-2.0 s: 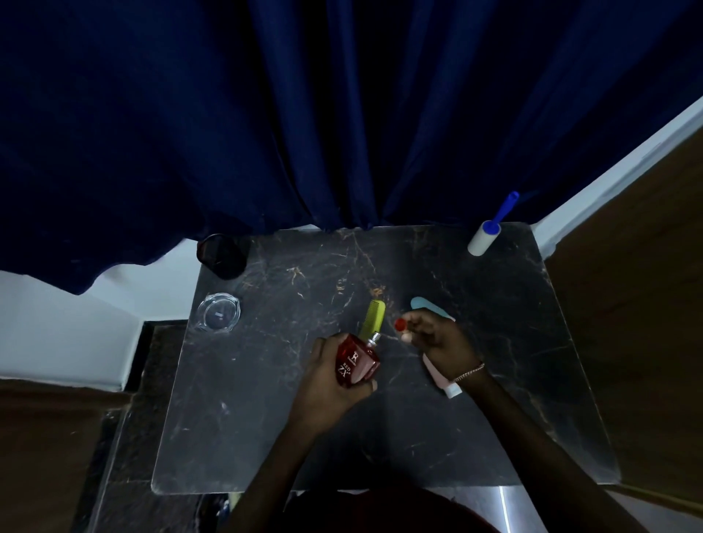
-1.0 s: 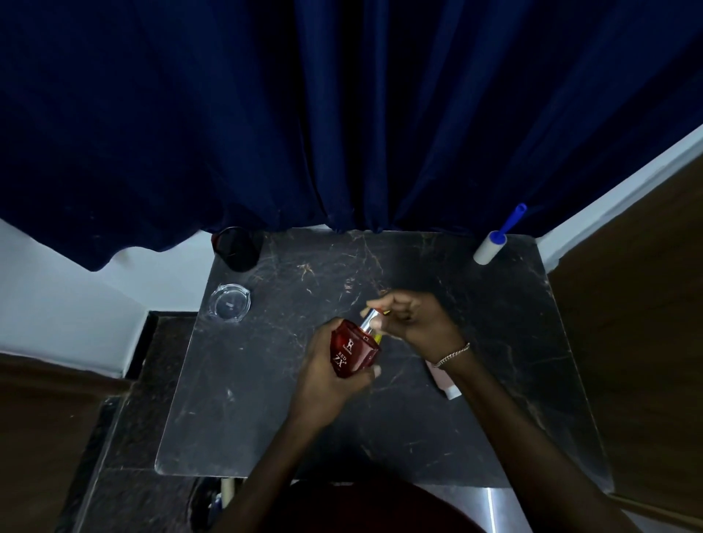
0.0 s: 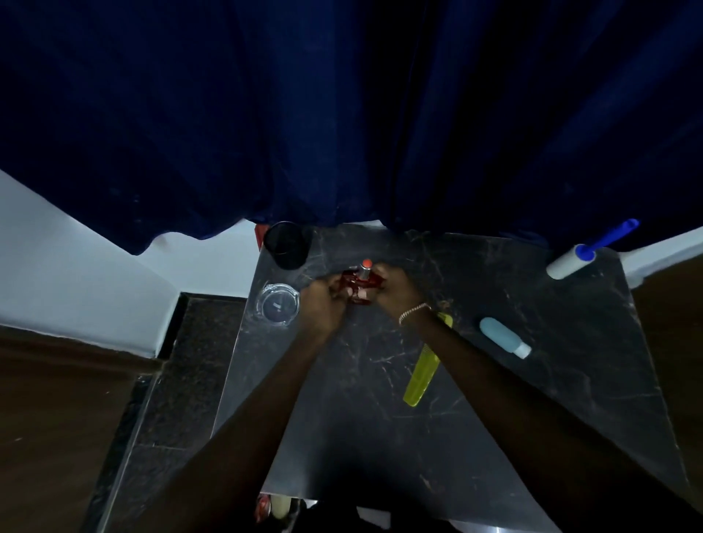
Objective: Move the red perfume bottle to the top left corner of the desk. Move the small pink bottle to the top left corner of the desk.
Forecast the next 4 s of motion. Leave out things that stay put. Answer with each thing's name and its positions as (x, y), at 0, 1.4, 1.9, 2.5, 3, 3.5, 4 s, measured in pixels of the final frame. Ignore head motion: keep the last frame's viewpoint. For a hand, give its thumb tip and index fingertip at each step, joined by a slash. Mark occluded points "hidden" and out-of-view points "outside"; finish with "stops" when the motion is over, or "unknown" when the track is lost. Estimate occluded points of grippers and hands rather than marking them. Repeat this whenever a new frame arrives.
red perfume bottle: (361, 284) (340, 243) stops
red-topped silver perfume cap: (366, 268) (337, 230) stops
small pink bottle: (510, 401) (510, 401) (510, 401) (510, 401) (507, 394) (486, 394) (385, 333)
left hand: (344, 294)/(349, 282) (336, 255)/(327, 237) (365, 312)/(352, 274) (432, 389)/(422, 345) (493, 407)/(481, 369) (489, 400)/(481, 404) (378, 343)/(377, 345)
right hand: (359, 297)/(363, 282) (350, 256)/(349, 226) (382, 313)/(394, 276) (447, 399)/(461, 367) (510, 412)/(528, 391) (487, 415)/(499, 412) (383, 357)/(400, 344)

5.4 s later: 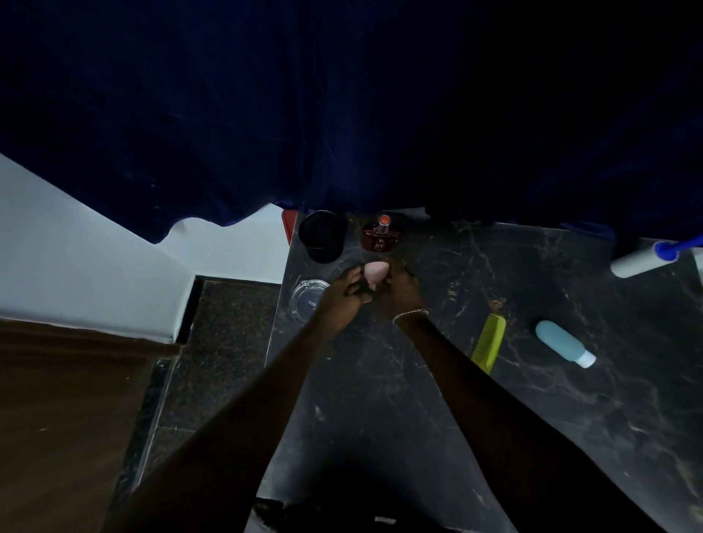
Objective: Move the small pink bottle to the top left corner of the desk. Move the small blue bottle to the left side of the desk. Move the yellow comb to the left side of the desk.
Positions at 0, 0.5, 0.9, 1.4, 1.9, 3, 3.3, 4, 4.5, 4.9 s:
small blue bottle: (564, 343) (564, 343) (564, 343) (561, 341) (553, 348) (384, 314) (370, 309) (365, 311) stops
yellow comb: (487, 347) (487, 347) (487, 347) (487, 347) (487, 347) (487, 347) (487, 347) (487, 347) (480, 365) (481, 365)
left hand: (365, 301)/(359, 271) (402, 327)/(392, 293) (476, 363)/(468, 324) (556, 355)/(545, 352) (554, 373)/(555, 362) (381, 339)/(381, 315) (366, 342)/(364, 308) (363, 346)/(346, 313) (444, 371)/(442, 353) (462, 385)/(462, 366)
right hand: (377, 286)/(383, 266) (412, 333)/(428, 299) (492, 365)/(510, 337) (584, 349)/(589, 335) (568, 370)/(568, 363) (388, 331)/(393, 315) (375, 321)/(374, 297) (376, 327)/(375, 302) (476, 371)/(499, 362) (470, 380)/(504, 364)

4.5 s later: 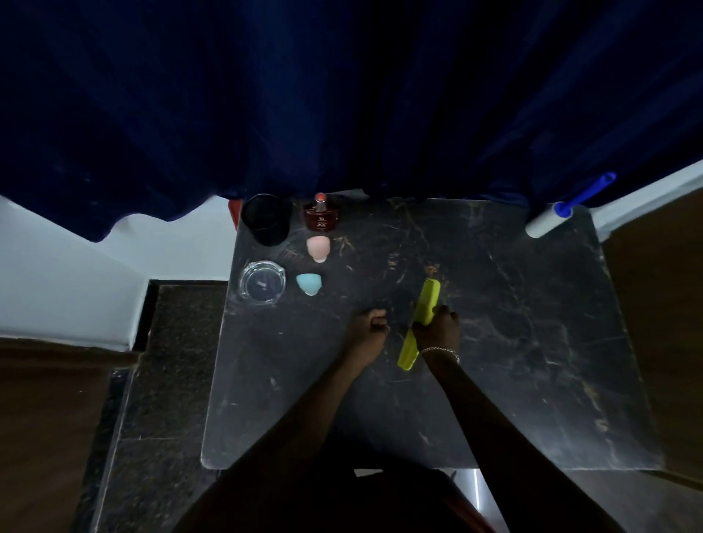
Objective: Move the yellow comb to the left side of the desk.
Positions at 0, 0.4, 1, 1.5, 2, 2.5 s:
yellow comb: (418, 323) (420, 323) (391, 295) (359, 260) stops
left hand: (384, 329)/(383, 315) (402, 340)/(402, 325) (372, 330)/(370, 312) (342, 321)/(347, 304) (331, 326)/(341, 307) (328, 331)/(330, 315)
right hand: (414, 328)/(434, 318) (410, 336)/(439, 320) (398, 307)/(396, 305) (365, 265)/(366, 265) (363, 266)/(374, 260) (363, 271)/(370, 265)

